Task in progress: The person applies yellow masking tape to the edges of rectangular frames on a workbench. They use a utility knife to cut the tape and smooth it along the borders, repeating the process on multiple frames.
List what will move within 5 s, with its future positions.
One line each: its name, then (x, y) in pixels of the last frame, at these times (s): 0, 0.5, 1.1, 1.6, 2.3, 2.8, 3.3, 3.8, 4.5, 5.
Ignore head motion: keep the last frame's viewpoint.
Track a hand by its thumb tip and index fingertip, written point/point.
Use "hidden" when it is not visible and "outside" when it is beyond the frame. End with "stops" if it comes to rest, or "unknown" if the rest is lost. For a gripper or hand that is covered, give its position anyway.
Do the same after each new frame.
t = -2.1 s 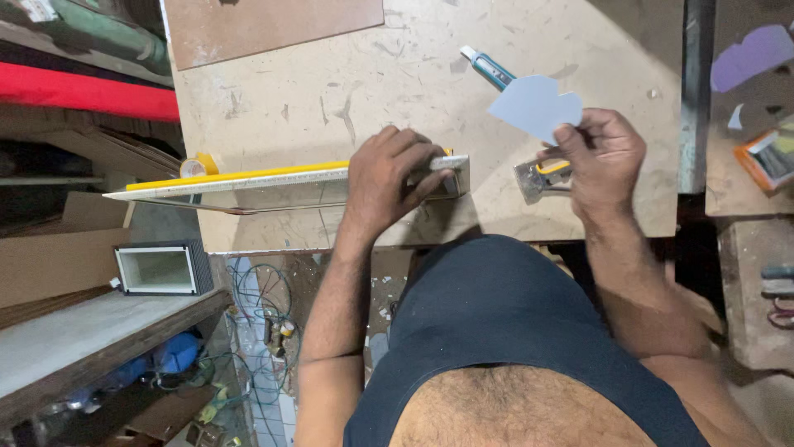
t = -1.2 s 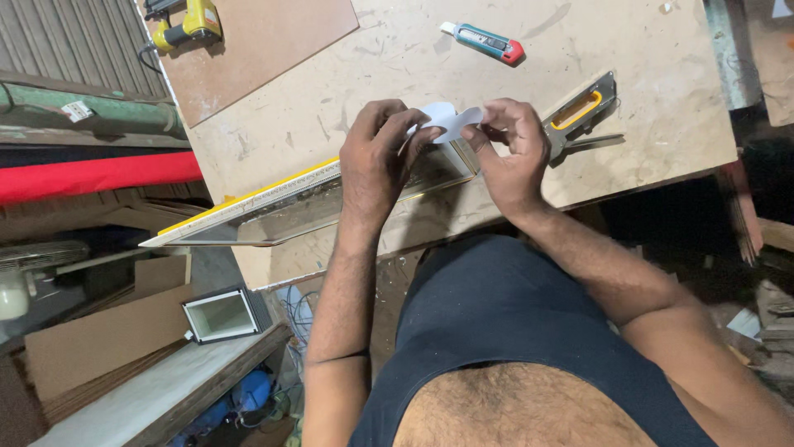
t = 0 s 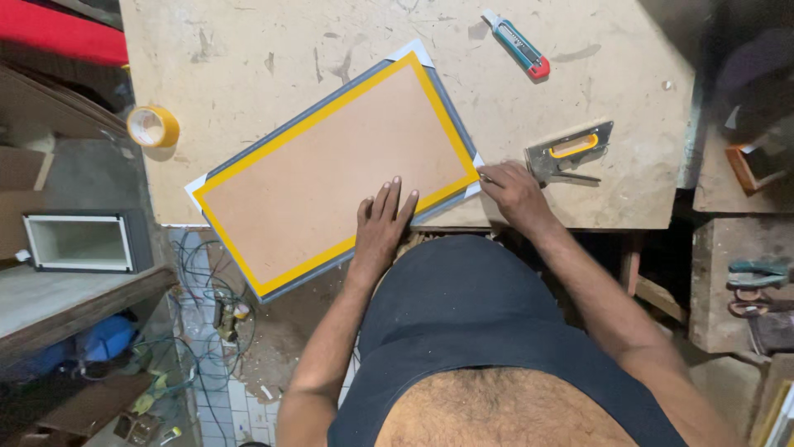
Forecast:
yellow-taped picture frame with white corners: (335, 174) (321, 174) (321, 174) (321, 174) (304, 206) (312, 256) (310, 167) (363, 162) (380, 186) (369, 291)
white paper corner protector: (475, 178) (480, 176) (480, 176) (480, 176) (467, 148) (454, 123) (509, 112) (645, 119) (666, 168) (417, 74)
white paper corner protector: hidden hidden hidden hidden hidden outside (772, 47) outside hidden outside
metal staple gun with yellow handle: (568, 151) (574, 144) (504, 192) (508, 193) (578, 159) stops
left hand: (401, 223)/(415, 190) (473, 194)/(474, 173) (475, 189)/(472, 171) (467, 194)/(466, 163) (178, 327)/(174, 306) (177, 303)/(143, 292) (245, 232)/(196, 222) (530, 115)/(554, 24) unknown
right hand: (489, 190)/(482, 183) (515, 188)/(512, 162) (491, 197)/(513, 199) (489, 193)/(512, 191) (459, 202)/(442, 180) (504, 121)/(512, 82) (706, 75)/(718, 61) outside (592, 72)/(650, 9) (621, 429)/(643, 324)

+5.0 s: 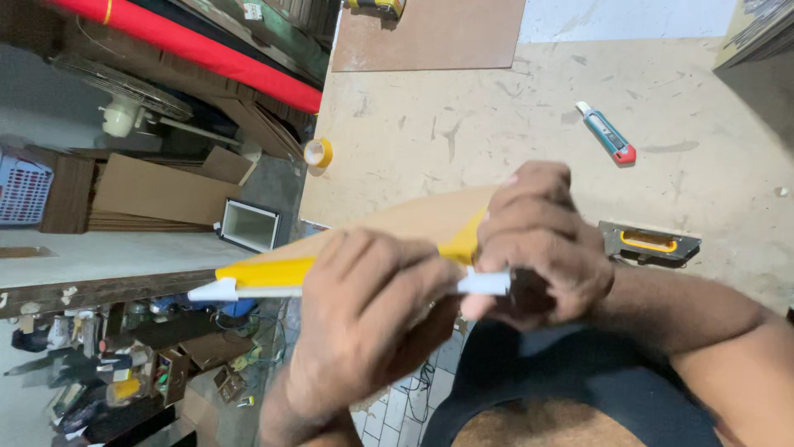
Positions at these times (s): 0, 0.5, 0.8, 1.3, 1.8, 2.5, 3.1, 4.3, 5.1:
yellow-taped picture frame with white corners: (372, 233) (411, 230) (416, 201) (414, 213) (414, 213) (408, 195) (404, 221) outside outside
white paper corner protector: (458, 139) (428, 115) hidden hidden hidden hidden (401, 129) hidden hidden
white paper corner protector: (484, 282) (515, 294) (534, 250) (540, 245) (540, 245) (546, 247) (534, 277) hidden hidden
metal staple gun with yellow handle: (649, 246) (649, 246) (649, 246) (633, 246) (575, 262) (639, 253) (648, 257) stops
left hand: (457, 307)/(444, 273) (442, 337)/(452, 286) (502, 270)/(509, 241) (542, 262)/(534, 247) (540, 260)/(534, 246) (476, 250)/(447, 230) (396, 252)/(404, 242) outside outside
right hand: (453, 312)/(484, 265) (530, 296)/(532, 289) (549, 262)/(544, 255) (594, 271)/(605, 237) (558, 266)/(583, 264) (594, 278)/(625, 257) (522, 434)/(533, 442) outside outside

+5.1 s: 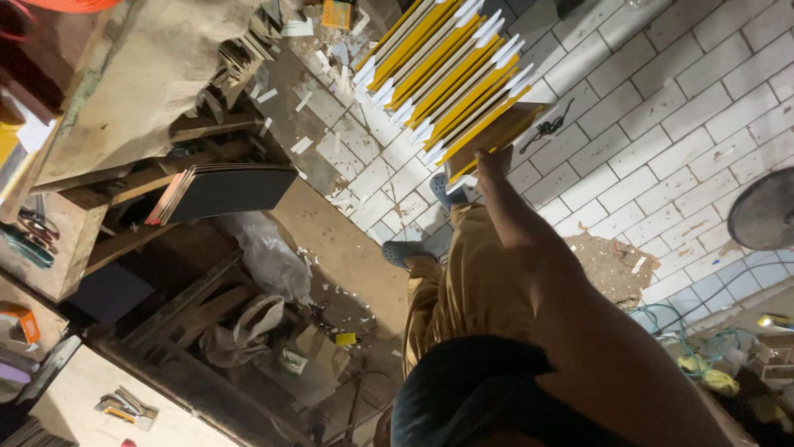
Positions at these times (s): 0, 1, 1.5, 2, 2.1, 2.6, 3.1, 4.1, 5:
yellow-taped picture frame with white corners: (494, 134) (487, 103) stops
left hand: (394, 380)/(391, 369) (363, 402)/(362, 393) outside/(249, 446) outside outside outside outside outside outside
right hand: (471, 138)/(511, 120) (414, 190)/(437, 181) (122, 303)/(84, 280) outside outside outside (77, 441)/(72, 414) outside/(265, 429) outside

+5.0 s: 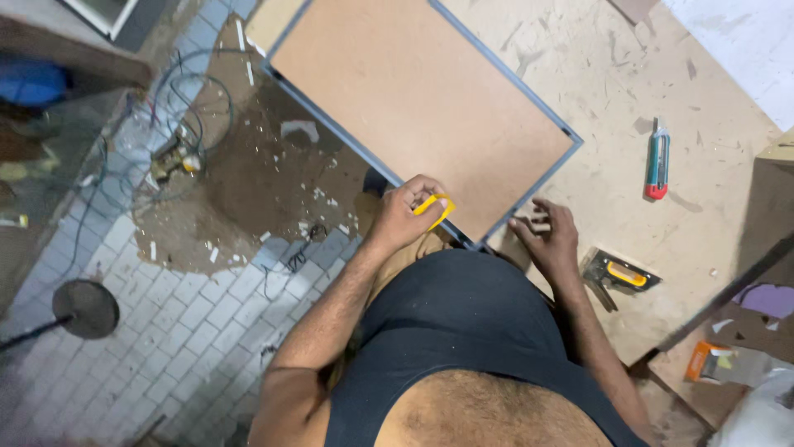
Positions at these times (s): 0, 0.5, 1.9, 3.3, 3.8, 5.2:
grey picture frame with brown backing: (416, 106) (459, 150) stops
teal and red utility knife: (658, 161) (658, 161) (658, 161) (508, 242) (486, 253) (496, 128)
roll of yellow tape: (432, 209) (521, 276) (470, 257) (460, 268) (456, 268) (452, 238)
left hand: (444, 201)/(440, 193) (526, 260)/(513, 243) (473, 241)/(467, 244) (472, 239)/(467, 238) (468, 240)/(466, 239) (482, 245)/(476, 224)
right hand: (514, 221)/(533, 197) (517, 248)/(525, 243) (568, 143)/(577, 138) (505, 243)/(510, 234) (483, 254)/(497, 249) (561, 157)/(547, 154)

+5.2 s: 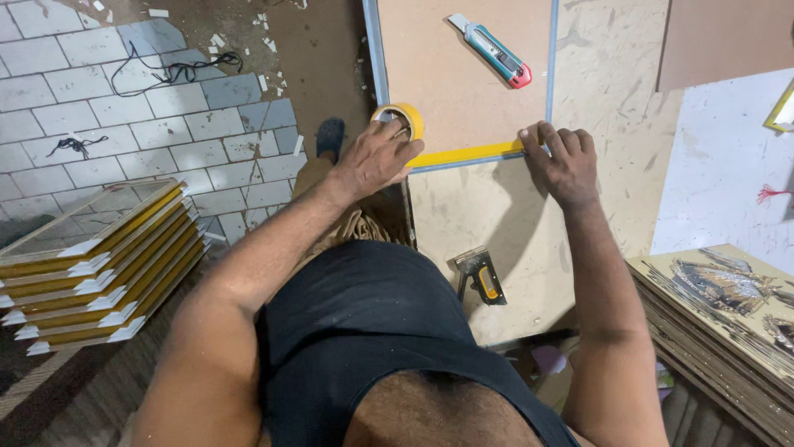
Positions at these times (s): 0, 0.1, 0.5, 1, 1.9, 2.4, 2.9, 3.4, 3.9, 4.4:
grey picture frame with brown backing: (465, 60) (465, 60) (465, 60) (457, 35) (480, 1) stops
roll of yellow tape: (398, 124) (397, 123) (397, 124) (430, 156) (400, 50) outside outside outside outside outside
left hand: (404, 173)/(418, 145) (402, 171)/(418, 142) (400, 167)/(418, 143) (428, 197)/(452, 164) (394, 63)/(439, 62) outside outside outside outside outside
right hand: (529, 146)/(524, 131) (522, 149)/(520, 130) (445, 167)/(433, 147) (530, 183)/(540, 169) (409, 72)/(419, 73) (415, 212)/(413, 212) (429, 201)/(430, 205) (428, 204)/(428, 208) (429, 202)/(433, 211) outside

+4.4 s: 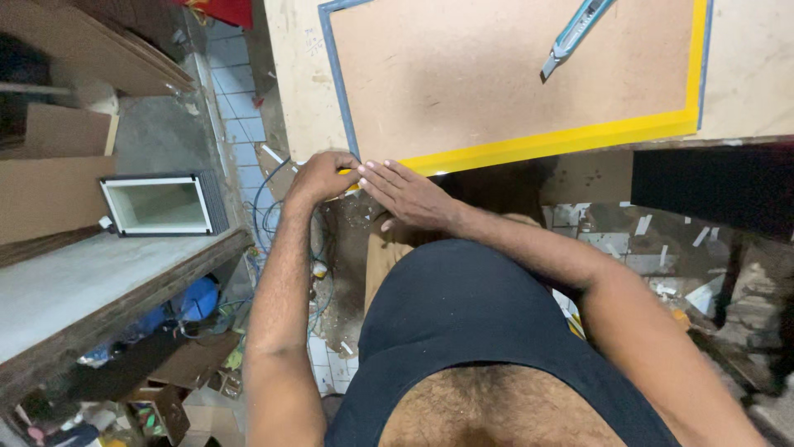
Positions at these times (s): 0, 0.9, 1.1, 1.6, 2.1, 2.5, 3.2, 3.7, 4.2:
teal and red utility knife: (577, 31) (575, 30) (478, 107) (397, 208) (418, 236) (426, 79) (443, 81) stops
roll of yellow tape: (345, 178) (355, 193) (368, 184) (369, 183) (367, 183) (339, 184) (361, 151) (366, 161) (365, 161)
left hand: (364, 173)/(359, 171) (380, 184)/(374, 181) (382, 183)/(376, 177) (376, 179)/(375, 175) (374, 178)/(374, 174) (356, 190)/(336, 167) (401, 183)/(381, 154) (381, 187)/(385, 164) (388, 186)/(381, 156)
right hand: (386, 226)/(368, 177) (583, 39)/(578, 16) (476, 122)/(492, 103) (392, 217)/(380, 173) (402, 236)/(377, 209) (420, 129)/(400, 106) (467, 167)/(450, 156) (712, 113)/(700, 97) (444, 183)/(435, 168)

